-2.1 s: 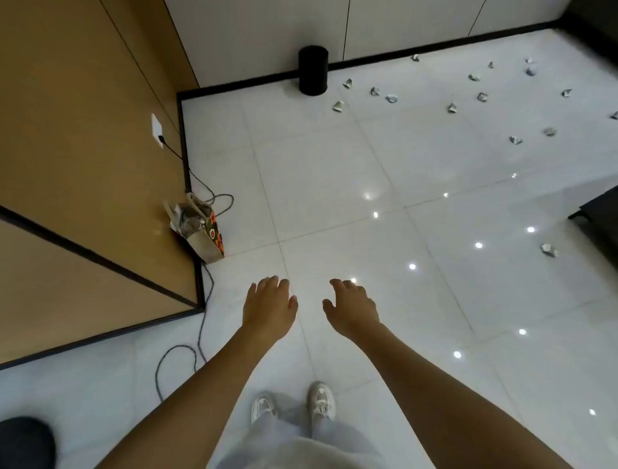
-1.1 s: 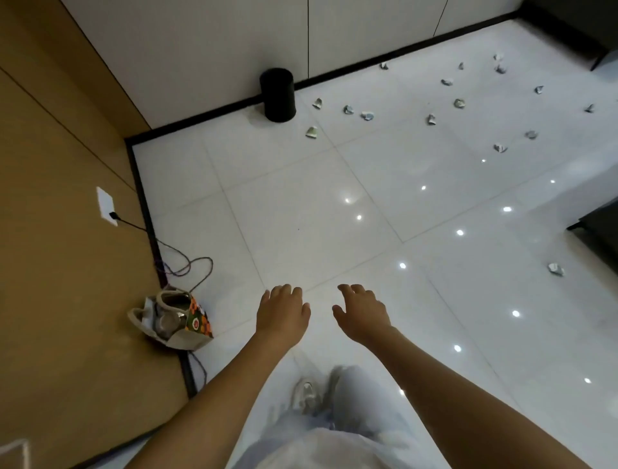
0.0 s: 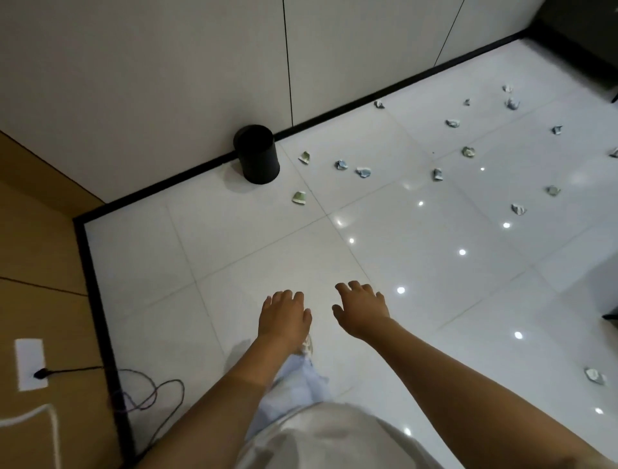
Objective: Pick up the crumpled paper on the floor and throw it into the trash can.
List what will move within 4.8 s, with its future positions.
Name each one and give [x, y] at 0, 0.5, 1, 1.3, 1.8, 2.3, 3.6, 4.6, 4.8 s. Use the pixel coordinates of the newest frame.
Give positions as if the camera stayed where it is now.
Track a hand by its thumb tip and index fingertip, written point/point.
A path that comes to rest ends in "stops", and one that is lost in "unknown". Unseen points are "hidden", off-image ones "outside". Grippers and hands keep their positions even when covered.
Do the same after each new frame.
crumpled green paper cup: [299, 198] [299, 198] [299, 198] [299, 198] [299, 198] [299, 198] [298, 197] [291, 170] [291, 166]
left hand: [307, 303]/[301, 292] [303, 193]/[296, 193] [308, 121]/[300, 125] [289, 102]/[284, 108] [252, 69]/[249, 74] [268, 99]/[267, 102] [289, 185]/[290, 185] [295, 171]/[293, 165] [294, 167]/[292, 161]
right hand: [335, 303]/[339, 287] [331, 194]/[336, 187] [338, 120]/[340, 118] [320, 101]/[324, 100] [283, 78]/[291, 80] [295, 105]/[301, 107] [299, 201]/[303, 191] [291, 177]/[301, 169] [300, 168]/[308, 160]

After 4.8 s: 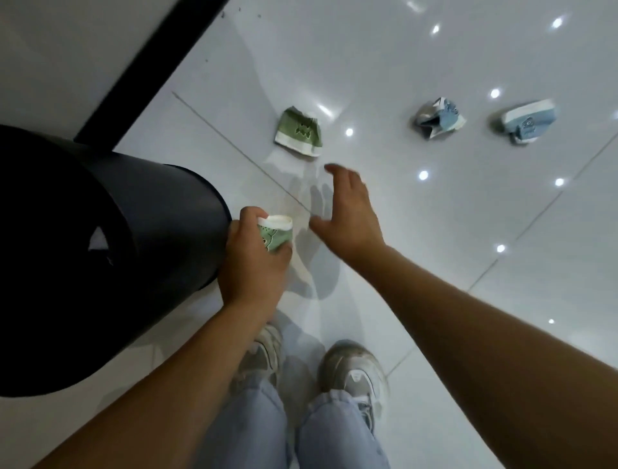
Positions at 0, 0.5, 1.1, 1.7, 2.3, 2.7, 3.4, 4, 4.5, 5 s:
crumpled green paper cup: [274, 233] [280, 222] [296, 292] outside hidden hidden hidden hidden hidden hidden
flattened green paper cup: [299, 132] [287, 137] [304, 175] outside outside hidden hidden hidden hidden hidden
crumpled blue paper cup: [439, 118] [439, 118] [439, 118] [439, 118] [439, 118] [439, 118] [439, 118] [439, 118] [432, 103] [534, 31]
left hand: [292, 240]/[271, 216] [290, 228]/[270, 204] [318, 311]/[275, 255] outside outside unknown
right hand: [308, 216]/[325, 163] [296, 156]/[288, 116] [284, 209]/[297, 148] outside outside unknown

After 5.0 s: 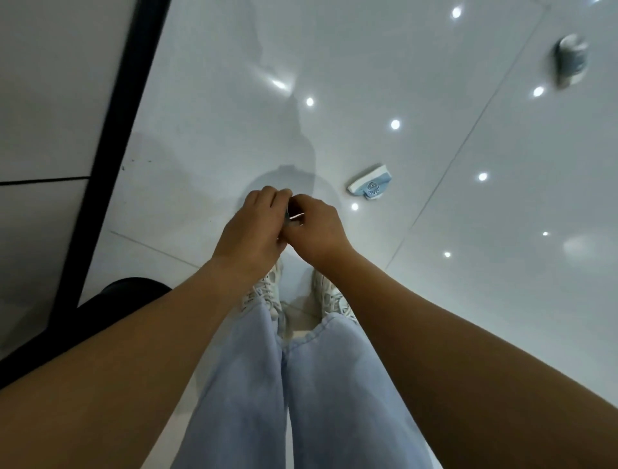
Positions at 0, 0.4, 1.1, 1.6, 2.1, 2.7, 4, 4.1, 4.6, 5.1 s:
crumpled blue paper cup: [294, 213] [277, 214] [304, 210] [240, 265] outside outside hidden hidden hidden hidden
flattened blue paper cup: [370, 182] [370, 182] [357, 192] [300, 231] [74, 423] outside hidden hidden hidden hidden
left hand: [281, 232]/[288, 194] [274, 218]/[273, 187] [305, 212]/[304, 188] [244, 268]/[230, 233] outside/[0, 459] outside outside/[296, 448] outside/[402, 385] outside outside
right hand: [280, 224]/[281, 211] [349, 203]/[358, 183] [347, 199]/[358, 186] [304, 233]/[300, 224] [64, 433]/[62, 409] outside outside/[418, 377] [559, 416]/[542, 321] outside outside

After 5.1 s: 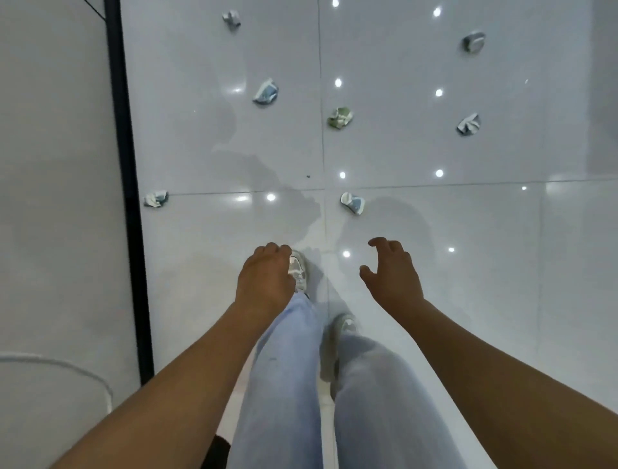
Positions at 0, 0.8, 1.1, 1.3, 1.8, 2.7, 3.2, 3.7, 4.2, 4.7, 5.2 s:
squashed blue and white paper cup: [352, 203] [352, 203] [348, 201] [335, 204] [291, 201] [152, 266] [157, 245] [157, 239] [155, 247] [131, 319] [173, 419]
crumpled white and blue paper cup: [156, 199] [156, 199] [156, 199] [156, 199] [156, 199] [156, 199] [156, 199] [154, 206] [161, 214] [137, 287] [159, 381]
left hand: [288, 267]/[287, 248] [317, 207]/[315, 196] [322, 215]/[322, 204] [326, 209]/[324, 189] [282, 205]/[282, 201] [150, 274]/[140, 269] [159, 251]/[149, 249] [158, 245]/[152, 244] [158, 254]/[148, 252] [133, 333]/[118, 331] [179, 436]/[166, 437]
right hand: [365, 263]/[372, 239] [352, 208]/[356, 195] [352, 210]/[354, 200] [338, 210]/[338, 202] [297, 198]/[296, 185] [163, 227]/[155, 209] [158, 211]/[146, 196] [166, 212]/[150, 210] [171, 217]/[151, 217] [140, 294]/[113, 289] [167, 391]/[140, 391]

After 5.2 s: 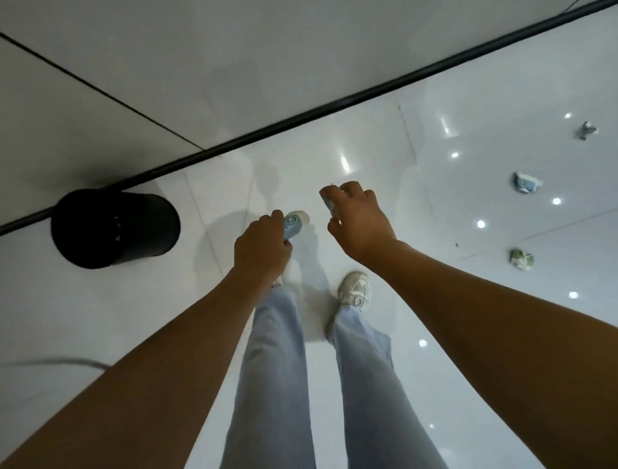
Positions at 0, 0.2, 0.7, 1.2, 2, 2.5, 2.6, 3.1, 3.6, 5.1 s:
squashed blue and white paper cup: [294, 223] [239, 240] [61, 282] [29, 238] hidden hidden hidden hidden hidden hidden
crumpled white and blue paper cup: [330, 201] [270, 219] [111, 265] [74, 263] hidden hidden hidden hidden hidden hidden
left hand: [286, 236]/[278, 223] [233, 253]/[224, 240] [56, 295]/[44, 280] [28, 265]/[7, 250] [68, 281]/[67, 259] [244, 283]/[247, 267] [286, 292]/[287, 276] [499, 312]/[495, 294] [589, 254]/[581, 244] [521, 242]/[528, 239]
right hand: [338, 216]/[325, 189] [279, 233]/[264, 209] [112, 279]/[101, 254] [67, 277]/[56, 253] [89, 268]/[89, 239] [288, 302]/[295, 274] [329, 313]/[335, 285] [527, 354]/[540, 335] outside [515, 255]/[523, 256]

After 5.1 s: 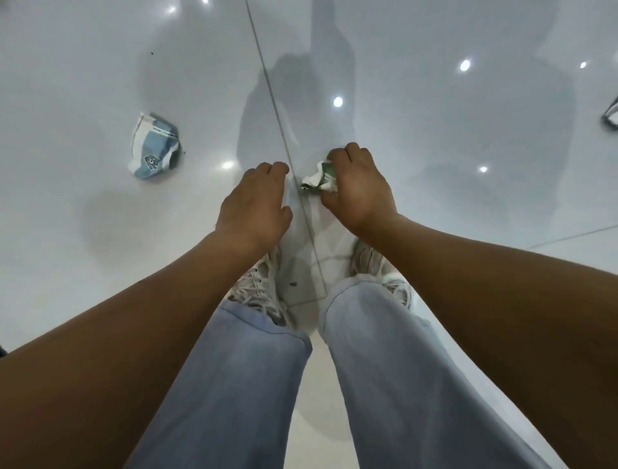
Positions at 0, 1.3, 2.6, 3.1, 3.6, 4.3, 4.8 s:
crumpled green and white paper cup: [322, 178] outside [582, 89] outside hidden hidden hidden
crumpled white and blue paper cup: [611, 114] [611, 114] [603, 105] outside hidden hidden hidden
left hand: [289, 201]/[286, 168] outside [578, 113]/[588, 72] outside unknown
right hand: [325, 187]/[330, 159] outside [604, 117]/outside outside unknown

